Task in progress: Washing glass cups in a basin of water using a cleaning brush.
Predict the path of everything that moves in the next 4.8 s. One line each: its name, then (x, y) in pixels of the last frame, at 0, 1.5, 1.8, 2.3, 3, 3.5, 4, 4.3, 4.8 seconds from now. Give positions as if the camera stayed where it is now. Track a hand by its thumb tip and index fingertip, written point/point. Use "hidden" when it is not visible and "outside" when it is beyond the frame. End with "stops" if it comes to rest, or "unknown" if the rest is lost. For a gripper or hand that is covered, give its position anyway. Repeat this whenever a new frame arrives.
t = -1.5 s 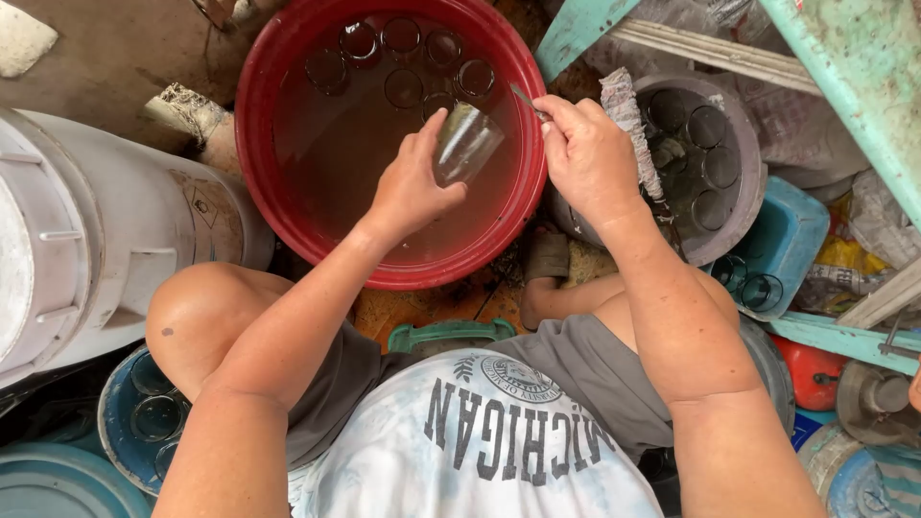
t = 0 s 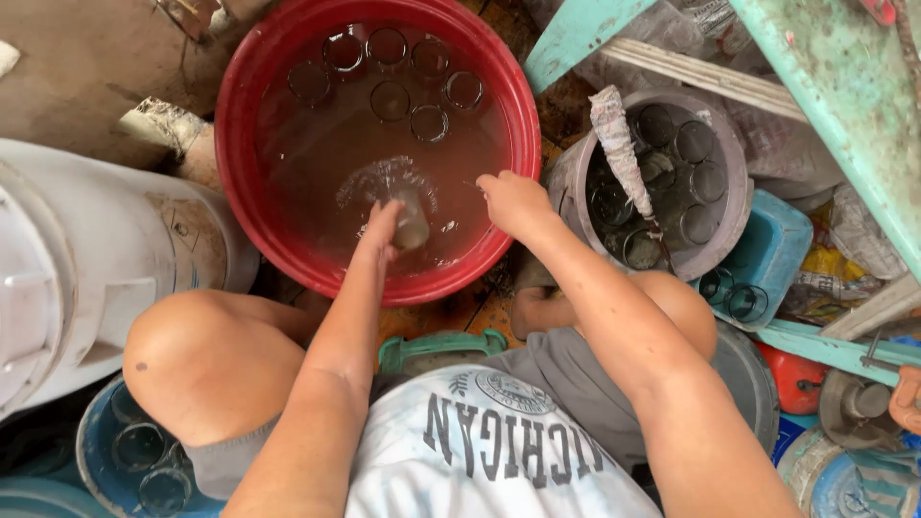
clear drinking glass: (407, 220) (367, 153) (372, 159) (375, 165) (412, 156) (379, 157) (306, 95) (265, 103) (278, 110)
thin rod brush with dark handle: hidden outside outside outside outside (854, 392) (490, 198) (474, 231) (432, 215)
small knife with red handle: (482, 187) hidden hidden (827, 65) (849, 85) stops
left hand: (408, 202)/(381, 203) (345, 135)/(363, 145) (351, 140)/(362, 148) (371, 164)/(359, 135) (415, 217)/(368, 121) (355, 155)/(301, 82) (229, 89)/(256, 96) (175, 83)/(206, 96) (160, 101)/(201, 59)
right hand: (486, 194)/(485, 196) (511, 168)/(504, 137) (594, 158)/(585, 131) (846, 77)/(878, 27) outside (859, 220)/(850, 218) (535, 201)/(528, 212) (552, 232)/(541, 232) (509, 243)/(492, 230)

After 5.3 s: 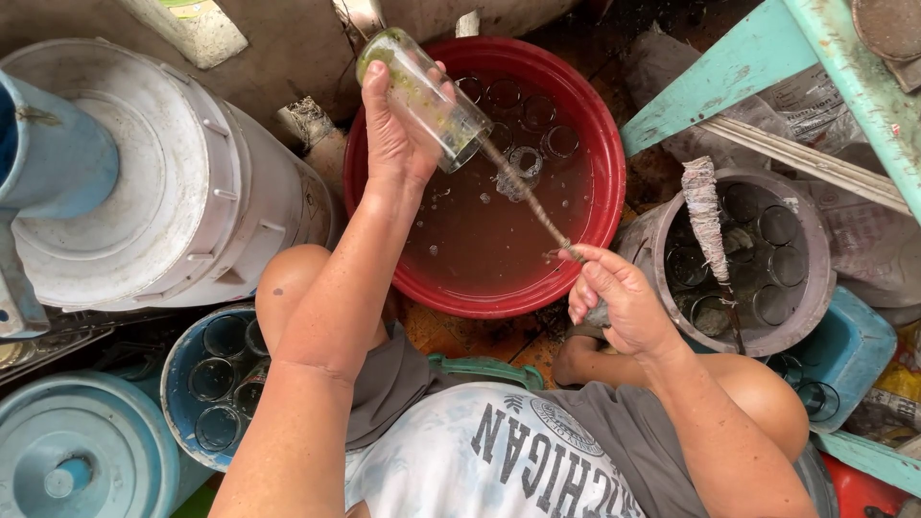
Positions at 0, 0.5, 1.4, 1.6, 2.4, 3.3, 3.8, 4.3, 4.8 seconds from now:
clear drinking glass: (424, 101) (433, 100) (445, 108) (445, 111) (452, 114) (464, 119) (470, 122) (474, 126) (475, 128)
thin rod brush with dark handle: (527, 196) (527, 197) (515, 211) (511, 214) (511, 212) (538, 205) (512, 211) (510, 212) (521, 212)
left hand: (380, 65)/(403, 50) (392, 69)/(411, 48) (402, 75)/(439, 53) (406, 77)/(436, 58) (417, 79)/(421, 68) (428, 83)/(432, 72) (435, 87)/(436, 77) (439, 88)/(443, 79) (440, 91)/(446, 76)
right hand: (585, 268)/(568, 252) (589, 271)/(570, 257) (578, 274)/(557, 265) (575, 278)/(554, 269) (573, 275)/(555, 266) (586, 260)/(564, 252) (569, 274)/(549, 265) stops

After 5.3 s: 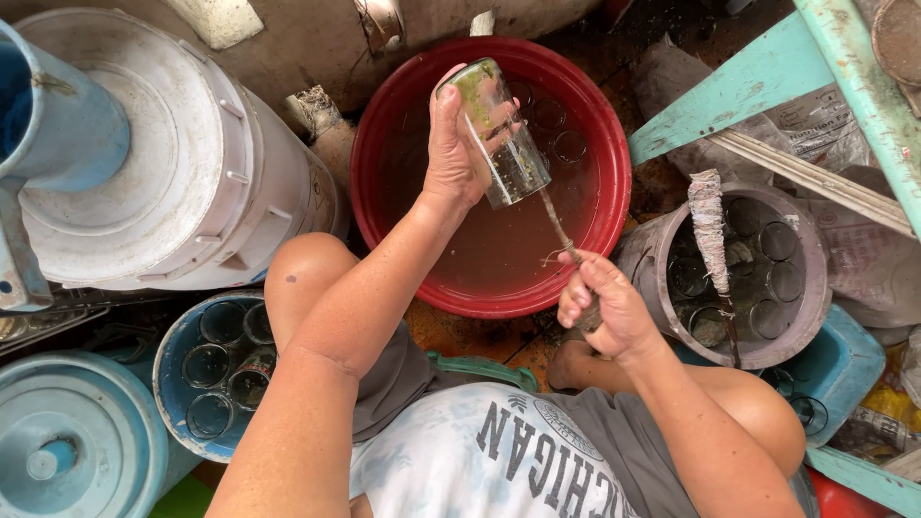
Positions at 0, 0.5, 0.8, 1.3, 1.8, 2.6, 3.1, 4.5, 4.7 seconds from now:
clear drinking glass: (492, 131) (501, 139) (504, 142) (508, 146) (513, 152) (512, 154) (522, 166) stops
thin rod brush with dark handle: (551, 211) (545, 216) (554, 214) (535, 221) (529, 223) (539, 214) (556, 219) (536, 229) (557, 225)
left hand: (450, 88)/(465, 72) (449, 91)/(471, 81) (458, 93)/(474, 79) (460, 97)/(479, 82) (467, 103)/(484, 89) (465, 104)/(484, 90) (479, 115)/(501, 103) stops
right hand: (582, 265)/(562, 257) (577, 268)/(557, 260) (584, 262)/(563, 254) (569, 271)/(550, 264) (564, 272)/(545, 267) (571, 269)/(550, 263) (580, 264)/(560, 256) (562, 267)/(542, 258) (580, 265)/(556, 255)

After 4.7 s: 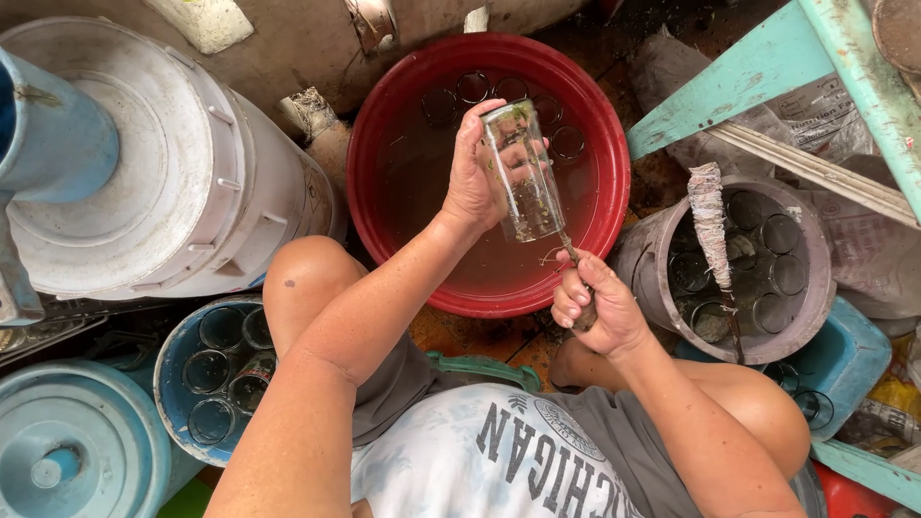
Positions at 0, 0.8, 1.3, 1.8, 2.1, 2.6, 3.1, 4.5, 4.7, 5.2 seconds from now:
thin rod brush with dark handle: (557, 223) (526, 230) (537, 221) (562, 213) (539, 219) (543, 229) (545, 211) (534, 222) (530, 227) (555, 222)
left hand: (478, 116)/(499, 102) (471, 112)/(495, 97) (460, 113)/(485, 99) (494, 116)/(509, 97) (495, 122)/(510, 95) (500, 126)/(517, 104) (491, 115)/(501, 106) (465, 116)/(521, 104) (471, 119)/(512, 98) (474, 119)/(517, 104)
right hand: (581, 263)/(556, 254) (554, 274)/(534, 272) (563, 264)/(546, 253) (586, 262)/(566, 257) (562, 263)/(545, 255) (567, 269)/(548, 271) (569, 267)/(558, 249) (570, 270)/(549, 261) (565, 275)/(541, 269) (578, 265)/(556, 258)

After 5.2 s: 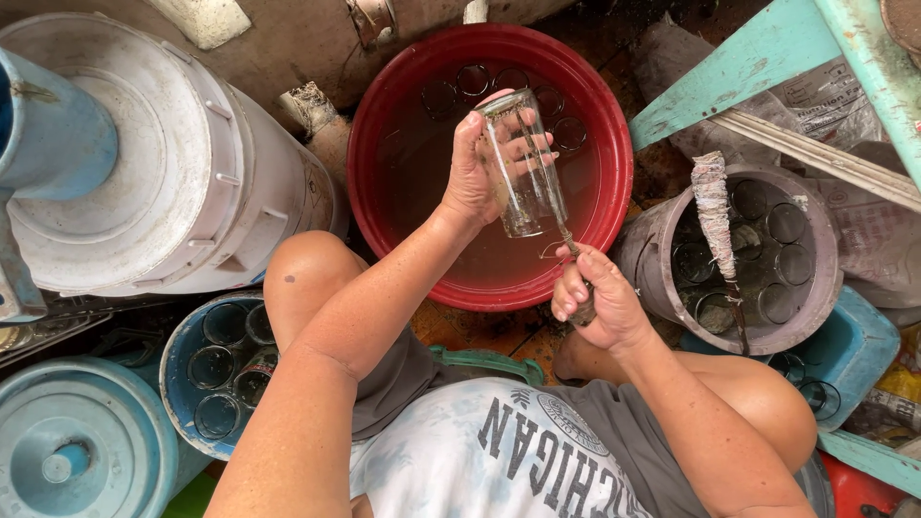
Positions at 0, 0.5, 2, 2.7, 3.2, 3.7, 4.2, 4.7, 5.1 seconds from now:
clear drinking glass: (520, 161) (523, 158) (519, 146) (508, 134) (497, 128) (505, 138) (492, 122) (490, 118) (500, 126)
thin rod brush with dark handle: (557, 214) (531, 211) (545, 208) (532, 214) (547, 212) (548, 208) (532, 209) stops
left hand: (473, 111)/(517, 95) (473, 103)/(528, 106) (480, 100)/(485, 106) (449, 84)/(496, 83) (428, 86)/(477, 77) (444, 94)/(486, 87) (447, 80)/(475, 76) (430, 81)/(474, 75) (443, 85)/(477, 77)
right hand: (580, 258)/(558, 251) (561, 264)/(544, 251) (562, 244)/(562, 222) (561, 254)/(537, 244) (569, 247)/(564, 230) (566, 243)/(567, 220) (555, 252)/(550, 229) (551, 257)/(531, 242) (554, 254)/(534, 239)

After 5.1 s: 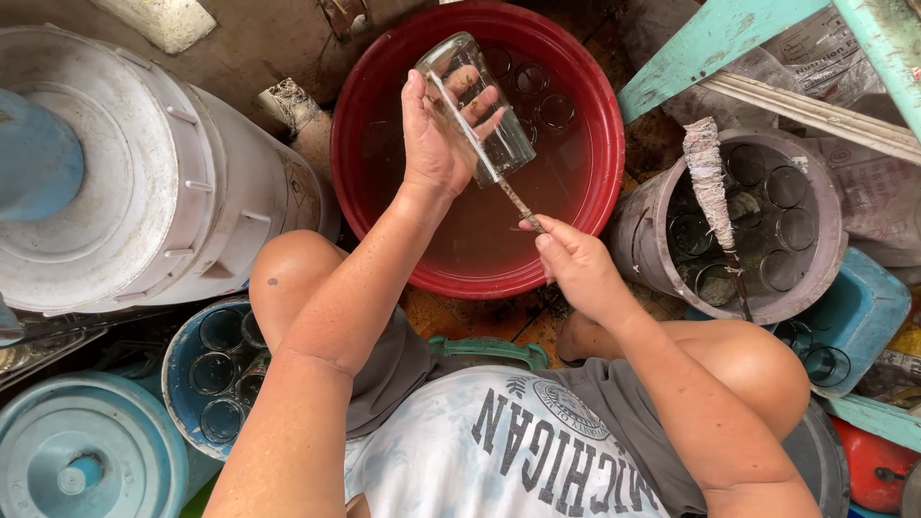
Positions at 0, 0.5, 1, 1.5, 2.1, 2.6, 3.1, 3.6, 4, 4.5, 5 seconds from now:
clear drinking glass: (475, 109) (475, 115) (480, 118) (469, 110) (455, 95) (447, 92) (435, 89) (428, 83) (427, 80) (421, 81) (415, 79)
thin rod brush with dark handle: (511, 194) (507, 194) (510, 193) (507, 193) (534, 178) (499, 193) (490, 195) (503, 187) (500, 193) (524, 186) (538, 172)
left hand: (411, 71)/(448, 60) (413, 72)/(455, 65) (414, 73)/(467, 67) (401, 73)/(447, 69) (385, 63)/(431, 48) (382, 62)/(423, 46) (365, 65)/(407, 55) (362, 54)/(405, 43) (360, 54)/(402, 43) (365, 46)/(395, 49) (360, 45)/(383, 48)
right hand: (542, 238)/(521, 224) (532, 237)/(518, 216) (537, 233)/(515, 223) (535, 238)/(535, 213) (559, 217)/(557, 207) (537, 247)/(522, 228) (532, 252)/(512, 238) (548, 243)/(533, 222) (544, 249)/(535, 226) (564, 234)/(557, 224) (585, 224)/(580, 205)

